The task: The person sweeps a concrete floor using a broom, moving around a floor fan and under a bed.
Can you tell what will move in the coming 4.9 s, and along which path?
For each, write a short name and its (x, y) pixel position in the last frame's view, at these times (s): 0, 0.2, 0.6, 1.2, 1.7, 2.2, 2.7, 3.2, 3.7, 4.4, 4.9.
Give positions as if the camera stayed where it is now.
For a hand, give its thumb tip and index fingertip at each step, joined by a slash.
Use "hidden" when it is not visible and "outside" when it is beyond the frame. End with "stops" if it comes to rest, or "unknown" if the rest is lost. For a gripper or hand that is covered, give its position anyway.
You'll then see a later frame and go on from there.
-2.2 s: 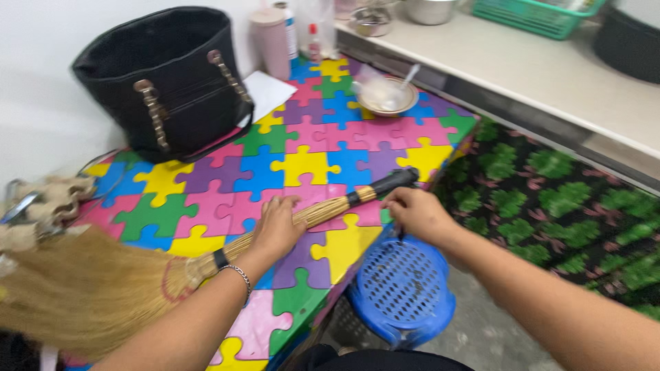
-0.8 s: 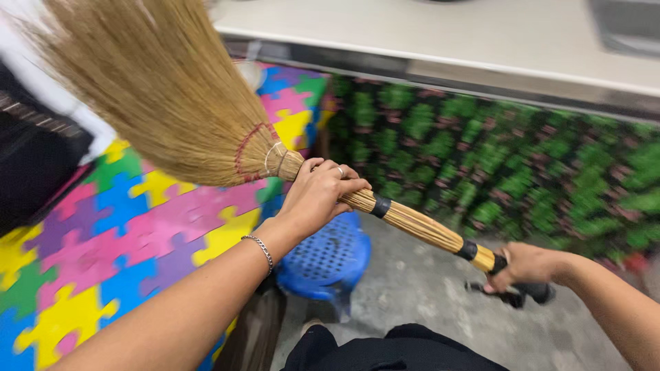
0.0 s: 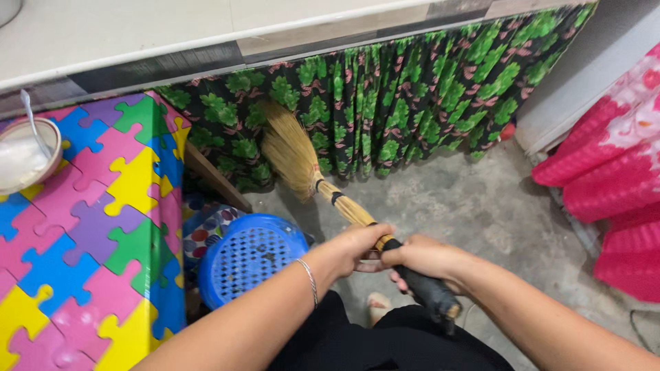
straw broom with black-wrapped handle: (328, 192) (297, 189) (240, 179) (318, 204) (301, 188) (325, 204) (341, 236) (286, 198) (295, 186) (307, 177) (438, 201)
left hand: (386, 224)/(386, 235) (338, 216)/(341, 229) (254, 198)/(247, 200) (188, 172)/(188, 165) (243, 161)/(243, 154) (374, 180)/(375, 189) (327, 163)/(335, 156) (217, 171)/(207, 150) (195, 161)/(179, 142) (243, 139)/(229, 120) (280, 129)/(268, 110)
right hand: (382, 261)/(389, 272) (324, 237)/(324, 245) (256, 189)/(259, 194) (330, 189)/(331, 190) (324, 213)/(323, 222) (337, 228)/(340, 231) (358, 231)/(357, 238) (320, 216)/(322, 223) (319, 180)/(316, 189) (334, 173)/(330, 181) (429, 192)/(428, 196)

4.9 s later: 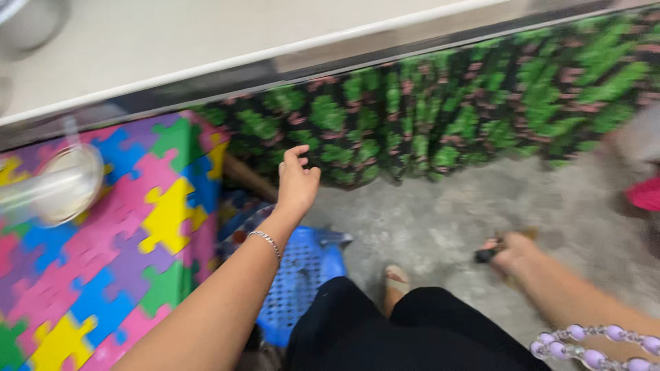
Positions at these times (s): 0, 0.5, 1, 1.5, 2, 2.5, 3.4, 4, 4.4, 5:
straw broom with black-wrapped handle: (497, 247) (432, 226) (583, 312) (464, 158) (559, 243) (563, 140) outside outside outside outside
left hand: (314, 171)/(302, 148) (389, 138)/(383, 112) (405, 121)/(402, 95) (446, 97)/(447, 70) (506, 44)/(516, 25) (599, 54)/(614, 39) outside outside outside outside
right hand: (487, 234)/(485, 239) (473, 251)/(467, 252) (576, 296)/(575, 302) (502, 184)/(493, 186) (566, 244)/(570, 246) (581, 199)/(572, 198) outside outside outside outside

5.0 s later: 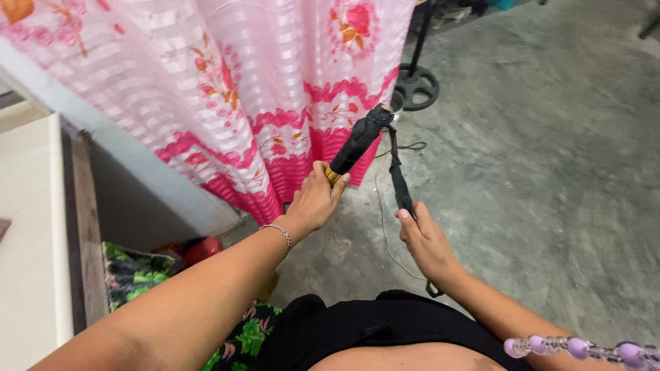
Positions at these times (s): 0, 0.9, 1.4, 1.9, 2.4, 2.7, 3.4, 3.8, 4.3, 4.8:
straw broom with black-wrapped handle: (332, 177) (403, 218) (360, 250) (379, 176) (304, 231) (293, 243) (297, 236) (388, 208) (323, 271) (341, 271)
left hand: (346, 178)/(325, 170) (408, 234)/(405, 209) (392, 176)/(380, 168) (390, 183)/(366, 161) (379, 194)/(379, 175) (384, 211)/(391, 190) (401, 243)/(408, 213) (413, 218)/(408, 202) (407, 195)/(403, 206) (408, 176)/(414, 186)
right hand: (402, 214)/(400, 222) (458, 151)/(476, 167) (422, 169)/(418, 190) (426, 206)/(431, 199) (407, 187)/(410, 192) (411, 162)/(410, 166) (450, 186)/(460, 190) (461, 152)/(470, 166) (440, 157)/(437, 153) (450, 171)/(445, 191)

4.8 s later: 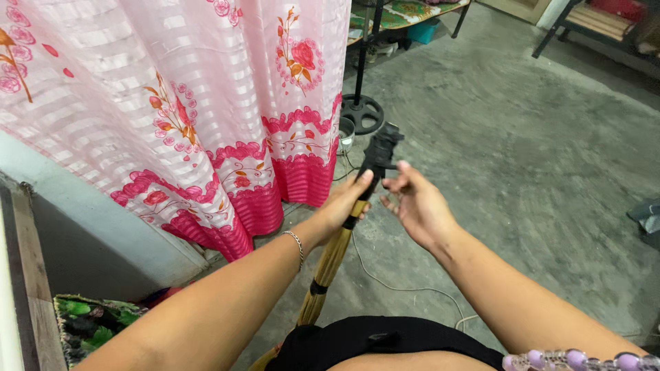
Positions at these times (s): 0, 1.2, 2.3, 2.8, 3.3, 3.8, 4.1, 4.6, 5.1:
straw broom with black-wrapped handle: (323, 276) (350, 218) (393, 197) (323, 281) (377, 209) (273, 262) (252, 271) (215, 283) (320, 224)
left hand: (369, 175)/(377, 186) (367, 224)/(352, 218) (414, 207)/(397, 184) (415, 199)/(397, 190) (395, 222)/(385, 202) (337, 296)/(340, 266) (224, 283)/(214, 262) (132, 295)/(119, 282) (169, 249)/(166, 238)
right hand: (404, 167)/(403, 184) (389, 187)/(395, 188) (413, 161)/(419, 160) (430, 138)/(417, 147) (409, 181)/(412, 169) (345, 295)/(343, 279) (300, 292)/(299, 281) (233, 256)/(236, 267) (323, 228)/(325, 232)

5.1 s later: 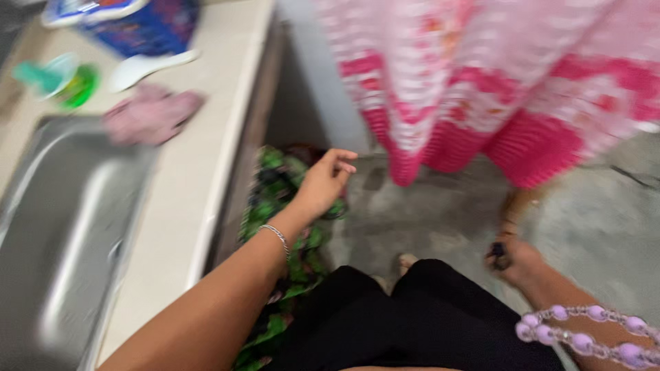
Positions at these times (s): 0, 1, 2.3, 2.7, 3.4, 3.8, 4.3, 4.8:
straw broom with black-wrapped handle: (507, 229) (535, 229) (653, 328) (578, 363) outside outside outside outside
left hand: (347, 171)/(351, 156) (491, 104)/(505, 93) outside outside outside outside outside outside
right hand: (506, 235)/(505, 240) (553, 285)/(548, 282) (570, 347)/(588, 357) outside outside outside outside outside

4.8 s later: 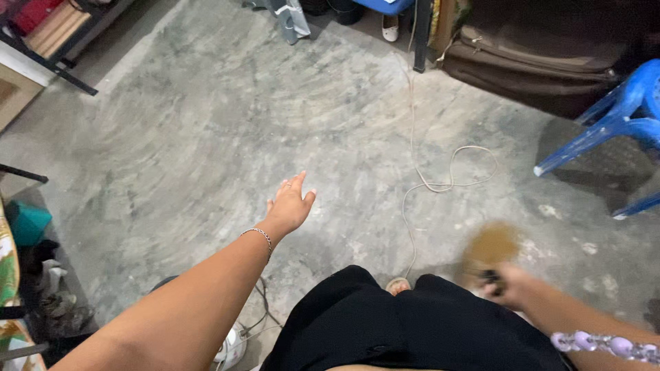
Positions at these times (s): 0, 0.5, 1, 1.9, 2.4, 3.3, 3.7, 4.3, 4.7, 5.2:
straw broom with black-wrapped handle: (487, 266) (459, 219) outside (634, 129) (532, 120) (574, 90) (530, 86) (519, 54) (525, 47) (486, 16)
left hand: (314, 193)/(301, 172) (352, 185)/(342, 165) (412, 118)/(399, 97) (448, 102)/(427, 87) (407, 125)/(383, 115) (389, 91)/(368, 83) (358, 45)/(341, 35) (349, 35)/(336, 28) (334, 30)/(317, 24) (338, 24)/(320, 20)
right hand: (495, 268)/(487, 275) (524, 261)/(512, 265) outside (644, 164)/(647, 162) (625, 144)/(611, 144) (634, 105)/(625, 112) (539, 81)/(535, 91) (549, 66)/(546, 74) (533, 35)/(529, 45) (534, 19)/(528, 32)

